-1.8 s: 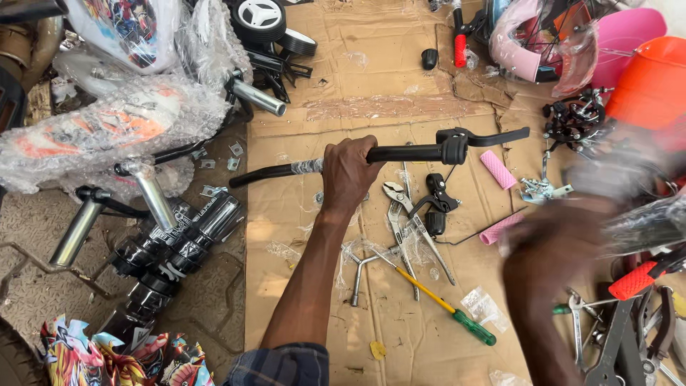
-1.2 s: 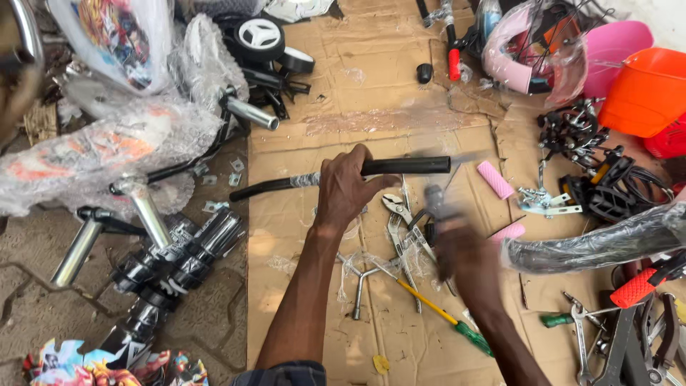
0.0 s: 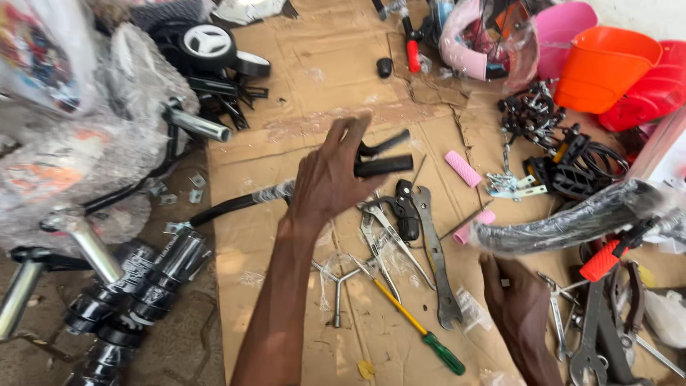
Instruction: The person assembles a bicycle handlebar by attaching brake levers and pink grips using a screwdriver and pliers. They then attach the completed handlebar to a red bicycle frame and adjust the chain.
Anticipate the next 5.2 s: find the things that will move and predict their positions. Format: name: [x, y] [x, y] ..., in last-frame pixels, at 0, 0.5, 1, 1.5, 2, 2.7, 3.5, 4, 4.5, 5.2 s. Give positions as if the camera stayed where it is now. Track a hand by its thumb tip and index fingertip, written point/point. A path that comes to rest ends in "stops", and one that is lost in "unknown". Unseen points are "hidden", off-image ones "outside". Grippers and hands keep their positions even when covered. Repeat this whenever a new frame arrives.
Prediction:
black bicycle handlebar: [275, 192] [278, 194] [266, 211] [258, 213] [258, 214] [258, 212] [257, 213] [253, 211] [250, 213] [247, 214]
black brake lever: [375, 148] [363, 138] [350, 160] [340, 165] [342, 168] [342, 175] [338, 154] [346, 156] [341, 153] [332, 156]
pink rubber grip: [463, 168] [453, 170] [481, 207] [416, 188] [421, 194] [377, 200] [377, 172] [386, 180] [381, 173] [374, 169]
large flat steel spanner: [435, 257] [435, 257] [435, 257] [435, 257] [435, 257] [435, 257] [435, 257] [441, 255] [450, 174] [375, 179]
left hand: [377, 175]/[357, 123] [360, 151]/[345, 120] [344, 185]/[330, 132] [339, 184]/[320, 137] [343, 194]/[320, 140] [337, 180]/[313, 149] [323, 182]/[310, 156] [324, 178]/[314, 194] [345, 189]/[315, 198] [341, 185]/[311, 195]
right hand: [485, 259]/[492, 265] [463, 184]/[472, 175] [497, 173]/[470, 174] [411, 203]/[398, 166] [393, 187]/[396, 196] [367, 225]/[381, 217] [418, 214]/[415, 227] [438, 273]/[446, 263] [431, 206]/[430, 205] [382, 198]/[380, 193]

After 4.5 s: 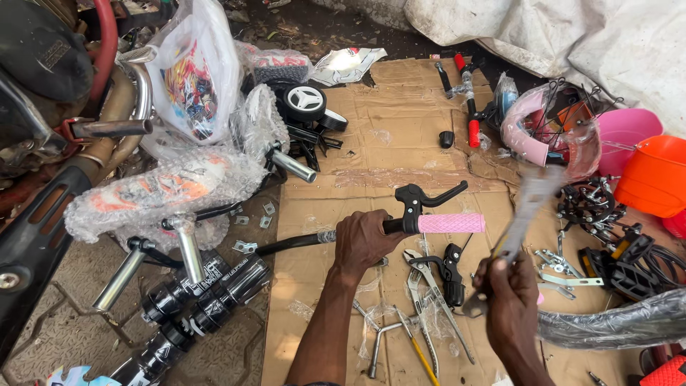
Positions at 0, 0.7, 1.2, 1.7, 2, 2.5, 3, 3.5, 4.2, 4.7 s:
black bicycle handlebar: [327, 236] [325, 236] [325, 237] [325, 235] [326, 236] [324, 234] [327, 235] [412, 220] [389, 254] [378, 245]
black brake lever: [416, 199] [408, 200] [409, 200] [410, 198] [405, 207] [407, 198] [408, 201] [422, 186] [314, 214] [317, 214]
pink rubber grip: [451, 223] [446, 218] [443, 220] [444, 218] [443, 218] [444, 214] [441, 219] [451, 175] [312, 188] [316, 191]
large flat steel spanner: [514, 236] [442, 228] [493, 242] [528, 236] [424, 227] [457, 239] [493, 253] [500, 317] [543, 318] [543, 318]
left hand: [414, 231]/[384, 235] [412, 227]/[381, 231] [395, 226]/[381, 229] [396, 225]/[381, 230] [396, 224]/[381, 231] [393, 224]/[379, 229] [394, 226]/[381, 229] [428, 218]/[412, 217] [401, 191]/[392, 195] [383, 205]/[385, 208]
right hand: [493, 262]/[491, 261] [447, 246]/[444, 241] [479, 264]/[486, 278] [498, 248]/[509, 253] [437, 232]/[450, 231] [498, 240]/[506, 256] [475, 278]/[488, 290] [483, 325]/[486, 313] [463, 308]/[464, 281] [451, 286]/[453, 264]

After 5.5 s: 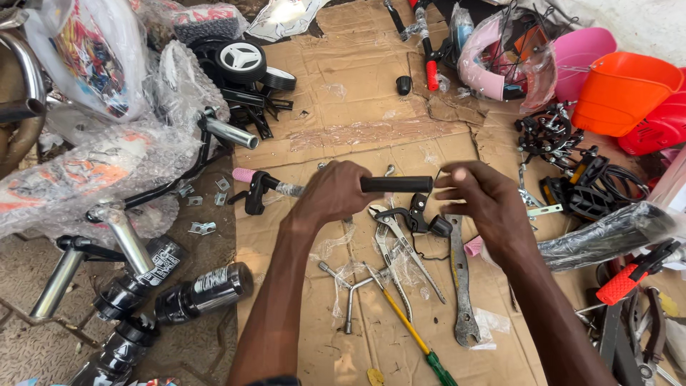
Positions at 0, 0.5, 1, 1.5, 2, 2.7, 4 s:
black bicycle handlebar: [300, 192] [317, 188] [320, 180] [321, 182] [321, 187] [317, 179] [319, 188]
black brake lever: [414, 212] [414, 212] [436, 202] [440, 192] [423, 193] [434, 181] [403, 196]
plastic-wrapped black mudguard: [600, 238] [600, 238] [600, 238] [600, 238] [600, 238] [553, 209] [560, 206]
left hand: [393, 200]/[369, 199] [406, 180]/[393, 169] [447, 176]/[402, 175] [426, 131]/[393, 176] [422, 134]/[402, 176] [427, 169]/[419, 156] [433, 168]/[393, 177]
right hand: [450, 184]/[442, 179] [428, 243]/[432, 223] [427, 218]/[440, 195] [450, 184]/[438, 172] [408, 202]/[411, 189] [441, 253]/[446, 229] [439, 260]/[444, 242]

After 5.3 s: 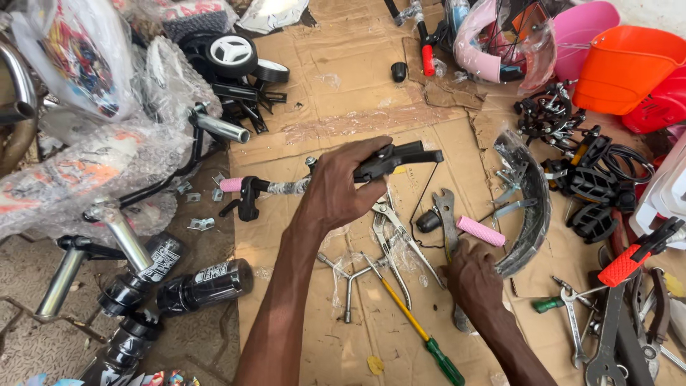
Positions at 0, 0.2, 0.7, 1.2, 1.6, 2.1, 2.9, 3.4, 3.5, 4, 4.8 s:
black bicycle handlebar: [292, 187] [279, 187] [284, 185] [281, 187] [279, 190] [281, 187] [272, 195] [267, 199] [266, 198] [265, 195] [282, 189]
black brake lever: [248, 199] [241, 198] [247, 197] [245, 199] [242, 202] [245, 199] [234, 205] [228, 210] [226, 208] [222, 203] [241, 203]
black brake lever: [384, 162] [374, 163] [381, 150] [350, 167] [346, 169] [345, 167] [342, 183] [337, 194] [337, 198] [338, 206] [353, 168]
pink rubber grip: [230, 184] [224, 182] [230, 184] [228, 185] [225, 190] [228, 184] [216, 188] [210, 191] [208, 188] [205, 181] [222, 188]
pink rubber grip: [480, 231] [480, 231] [480, 231] [480, 231] [480, 231] [480, 231] [426, 172] [381, 173] [373, 181] [284, 178] [389, 151]
large flat steel spanner: [450, 244] [448, 258] [542, 193] [376, 188] [378, 191] [419, 294] [419, 294] [419, 294] [419, 294] [419, 294] [416, 288]
left hand: [377, 183]/[377, 143] [355, 182]/[342, 177] [343, 172]/[332, 182] [346, 173]/[329, 182] [344, 175]/[327, 186] [343, 175]/[332, 183] [341, 185]/[324, 197] [342, 189]/[321, 197] [341, 190]/[323, 194] [336, 193]/[324, 196] [346, 182]/[333, 181]
right hand: [442, 268]/[462, 249] [446, 265]/[461, 257] [475, 216]/[479, 213] [388, 208]/[396, 212] [382, 218]/[389, 227] [441, 263]/[446, 260] [436, 191]/[435, 161] [398, 163]/[405, 176] [390, 169]/[396, 182] [346, 153]/[341, 141] [406, 271]/[412, 259]

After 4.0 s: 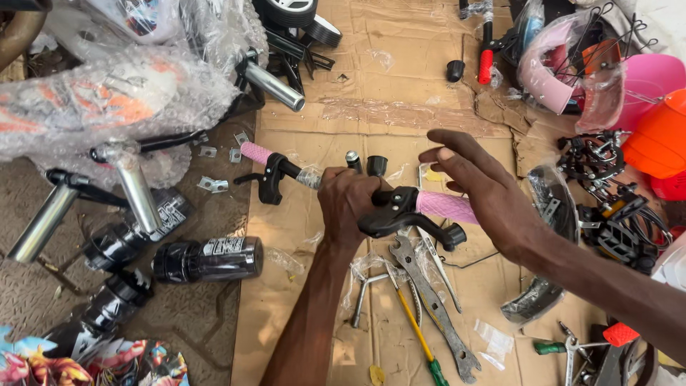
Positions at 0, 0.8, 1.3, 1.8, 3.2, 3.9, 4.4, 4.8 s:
black bicycle handlebar: [317, 182] [336, 179] [422, 198] [406, 180] [432, 225] [458, 217] [475, 188] [467, 185]
black brake lever: [269, 181] [290, 186] [372, 292] [358, 274] [462, 267] [529, 230] [542, 191] [532, 186]
black brake lever: [397, 212] [418, 174] [476, 158] [458, 136] [424, 125] [399, 159] [412, 137] [403, 133]
pink rubber grip: [255, 152] [273, 165] [293, 315] [288, 281] [463, 323] [552, 248] [561, 215] [552, 210]
pink rubber grip: [446, 206] [500, 175] [504, 122] [486, 103] [402, 102] [376, 185] [396, 175] [380, 166]
large flat steel spanner: [434, 306] [436, 304] [431, 302] [456, 243] hidden [474, 298] stops
left hand: [398, 198]/[382, 198] [407, 187]/[392, 182] [438, 206]/[413, 199] [416, 191]/[397, 184] [429, 167]/[424, 182] [429, 175]/[437, 189] [419, 146]/[412, 145] [407, 139]/[400, 147]
right hand: [443, 164]/[426, 145] [446, 292]/[454, 281] [445, 325]/[456, 311] [447, 276]/[461, 266] [473, 327]/[482, 298] [537, 246]/[552, 233] [538, 206]/[562, 181] [533, 204]/[551, 188]

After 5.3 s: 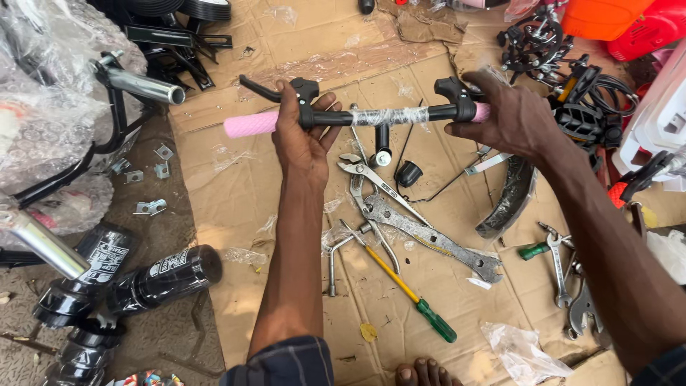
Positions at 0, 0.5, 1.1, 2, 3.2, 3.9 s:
black brake lever: [454, 95] [446, 89] [447, 95] [442, 81] [440, 76] [446, 85]
pink rubber grip: [483, 112] hidden hidden [526, 104] hidden hidden
left hand: [283, 88]/[305, 93] [290, 87]/[302, 94] [300, 81]/[307, 89] [296, 86]/[306, 94] [278, 102]/[294, 101] [286, 92]/[289, 90]
right hand: [451, 129]/[467, 84] [444, 112]/[454, 58] [437, 112]/[447, 75] [446, 115]/[449, 78] [442, 113]/[443, 69] [444, 113]/[446, 73]

